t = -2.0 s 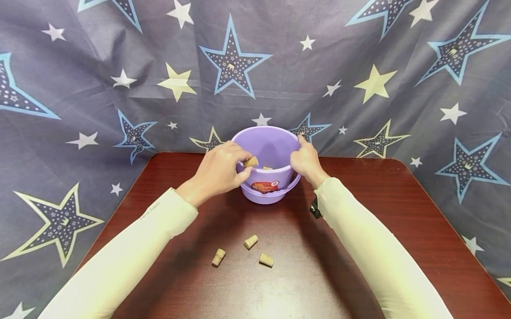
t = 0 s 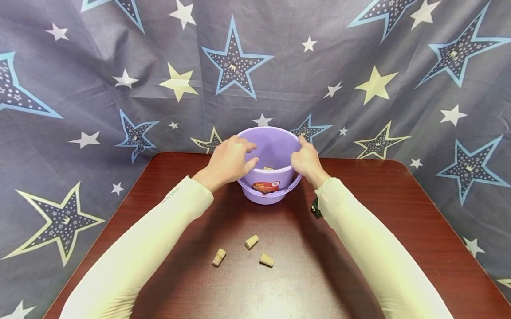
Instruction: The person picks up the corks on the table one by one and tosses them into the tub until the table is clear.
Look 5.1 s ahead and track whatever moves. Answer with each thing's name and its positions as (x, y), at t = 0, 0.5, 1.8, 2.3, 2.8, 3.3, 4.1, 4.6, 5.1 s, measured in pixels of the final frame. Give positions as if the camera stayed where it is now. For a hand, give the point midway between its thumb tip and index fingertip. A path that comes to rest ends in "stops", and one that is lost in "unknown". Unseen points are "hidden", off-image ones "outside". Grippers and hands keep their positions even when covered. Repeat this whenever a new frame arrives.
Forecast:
left hand: (251, 154) (250, 156) (249, 174) (248, 182) (247, 193) (248, 203) (248, 217) (247, 226) (244, 236)

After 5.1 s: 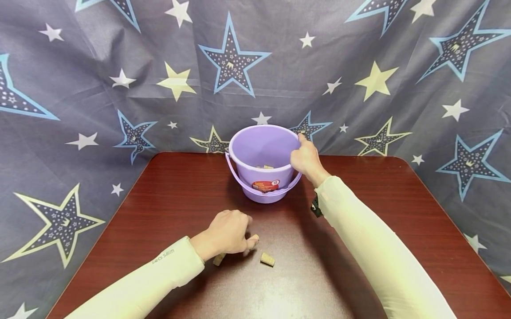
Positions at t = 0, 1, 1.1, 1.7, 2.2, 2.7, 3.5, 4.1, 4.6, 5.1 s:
tan wine cork: (253, 240) (253, 240) (253, 240) (253, 233) (256, 226) (258, 218) (260, 205) (260, 192) (262, 183) (261, 175)
left hand: (244, 235) (241, 241) (240, 241) (243, 237) (247, 231) (248, 223) (250, 210) (253, 196) (254, 187) (254, 177)

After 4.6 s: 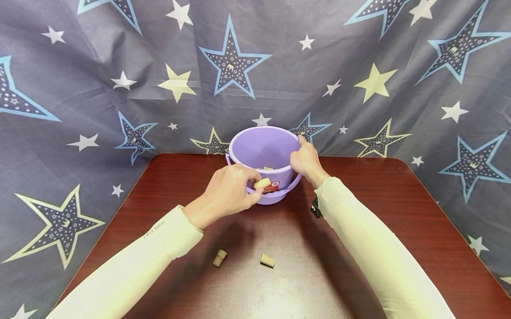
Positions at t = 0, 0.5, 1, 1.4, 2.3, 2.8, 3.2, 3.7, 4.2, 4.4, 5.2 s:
tan wine cork: (262, 183) (261, 175) (256, 166) (255, 158) (259, 155) (261, 154) (262, 156) hidden hidden hidden hidden
left hand: (254, 187) (254, 178) (249, 169) (248, 163) (252, 158) (255, 156) (256, 157) (255, 155) (257, 160) (257, 161) (260, 171)

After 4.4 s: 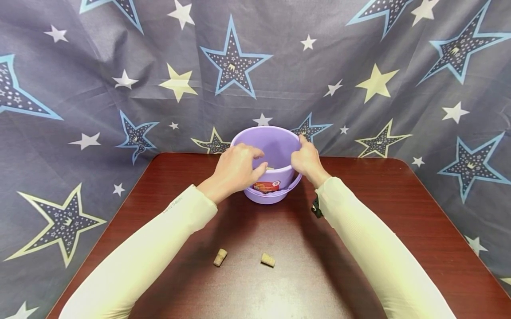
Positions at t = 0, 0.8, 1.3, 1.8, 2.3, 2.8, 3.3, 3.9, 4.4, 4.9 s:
left hand: (258, 161) (261, 171) (263, 177) (261, 185) (265, 197) (265, 212) (266, 224) (262, 241) (261, 254) (259, 256)

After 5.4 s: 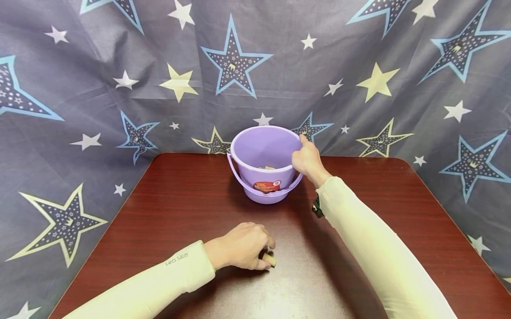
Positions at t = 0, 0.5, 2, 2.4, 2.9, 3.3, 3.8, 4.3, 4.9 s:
tan wine cork: (269, 260) (269, 260) (270, 239) (270, 225) (271, 212) (271, 205) (269, 193) (268, 181) (265, 165)
left hand: (263, 258) (259, 260) (261, 240) (260, 228) (262, 214) (263, 206) (262, 195) (260, 183) (257, 168)

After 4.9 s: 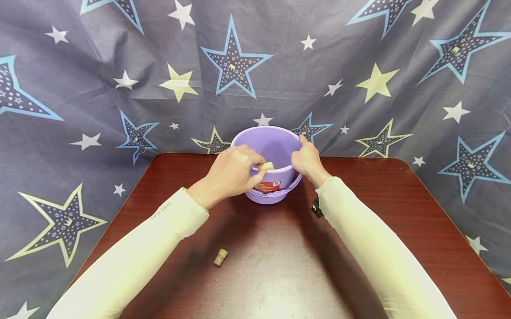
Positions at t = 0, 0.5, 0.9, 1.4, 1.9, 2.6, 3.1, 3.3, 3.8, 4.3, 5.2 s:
tan wine cork: (265, 166) (262, 160) (259, 157) (259, 156) hidden hidden hidden hidden hidden hidden hidden
left hand: (257, 168) (253, 162) (252, 158) (251, 158) (254, 155) (252, 157) (248, 164) (245, 167) (242, 178) (240, 190) (234, 210)

